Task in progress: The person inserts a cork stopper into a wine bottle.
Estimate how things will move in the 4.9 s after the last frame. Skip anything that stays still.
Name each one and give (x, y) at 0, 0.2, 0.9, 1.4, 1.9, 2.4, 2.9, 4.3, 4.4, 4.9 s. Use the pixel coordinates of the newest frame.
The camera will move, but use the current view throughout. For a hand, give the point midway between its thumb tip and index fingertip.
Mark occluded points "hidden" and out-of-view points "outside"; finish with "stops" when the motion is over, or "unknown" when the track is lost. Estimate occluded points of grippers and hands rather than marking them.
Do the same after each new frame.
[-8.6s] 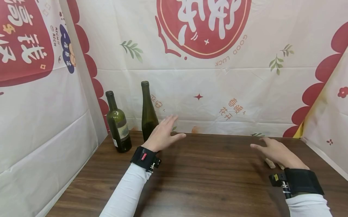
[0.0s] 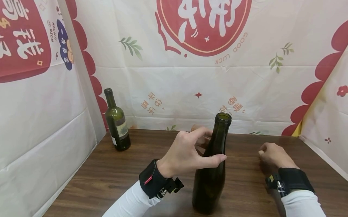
beige cork stopper: (261, 153) (260, 149) (257, 140) (255, 133) (251, 129) (247, 121) (248, 111) (240, 101) stops
right hand: (268, 151) (267, 148) (263, 139) (259, 133) (254, 128) (252, 121) (253, 113) (246, 102) (246, 102) (248, 101)

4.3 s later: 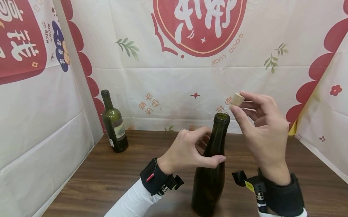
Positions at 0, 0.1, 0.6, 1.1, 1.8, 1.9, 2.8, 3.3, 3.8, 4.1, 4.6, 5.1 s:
beige cork stopper: (236, 101) (236, 100) (235, 102) (230, 104) (227, 107) (227, 107) (225, 110) (225, 110) (225, 110) (226, 110) (229, 111) (232, 112)
left hand: (224, 150) (224, 150) (225, 150) (225, 151) (226, 151) (226, 150) (226, 150) (226, 151) (226, 150) (228, 149) (227, 155) (229, 157)
right hand: (242, 102) (241, 102) (244, 101) (239, 103) (237, 106) (238, 106) (235, 108) (233, 109) (232, 106) (228, 107) (231, 110) (238, 115)

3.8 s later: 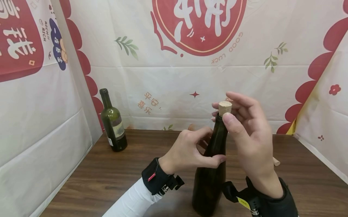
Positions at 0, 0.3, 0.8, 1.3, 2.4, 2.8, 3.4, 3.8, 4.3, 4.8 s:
beige cork stopper: (225, 109) (226, 109) (229, 111) (232, 111) stops
left hand: (226, 150) (228, 149) (227, 154) (228, 156) stops
right hand: (232, 105) (228, 106) (231, 110) (238, 114) (235, 116) stops

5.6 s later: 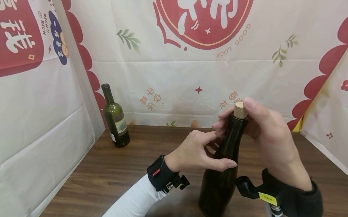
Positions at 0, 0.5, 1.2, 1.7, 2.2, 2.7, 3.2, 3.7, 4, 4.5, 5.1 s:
tall dark green unlabeled wine bottle: (222, 171) (224, 170) (223, 169) (222, 169) (223, 168) (225, 166) (228, 160) (231, 147) (235, 137) (252, 126) (270, 125)
beige cork stopper: (240, 110) (241, 110) (241, 110) (240, 109) (241, 108) (243, 105) (244, 102) (249, 92) (259, 85) (281, 77) (301, 81)
left hand: (236, 155) (238, 151) (236, 153) (232, 155) (208, 132) (191, 129) (188, 132) (188, 134) stops
right hand: (238, 109) (229, 123) (232, 135) (231, 135) (233, 133) (234, 130) (237, 125) (242, 110) (251, 100) (271, 88) (292, 88)

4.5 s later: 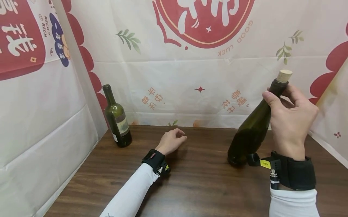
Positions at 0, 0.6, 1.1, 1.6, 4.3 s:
tall dark green unlabeled wine bottle: (254, 127) (273, 125) (286, 125) (297, 125) (314, 123)
beige cork stopper: (284, 76) (306, 79) (324, 81) (328, 80) outside
left hand: (191, 136) (192, 135) (192, 136) (193, 137) (167, 113)
right hand: (274, 87) (296, 87) (314, 87) (327, 87) (335, 119)

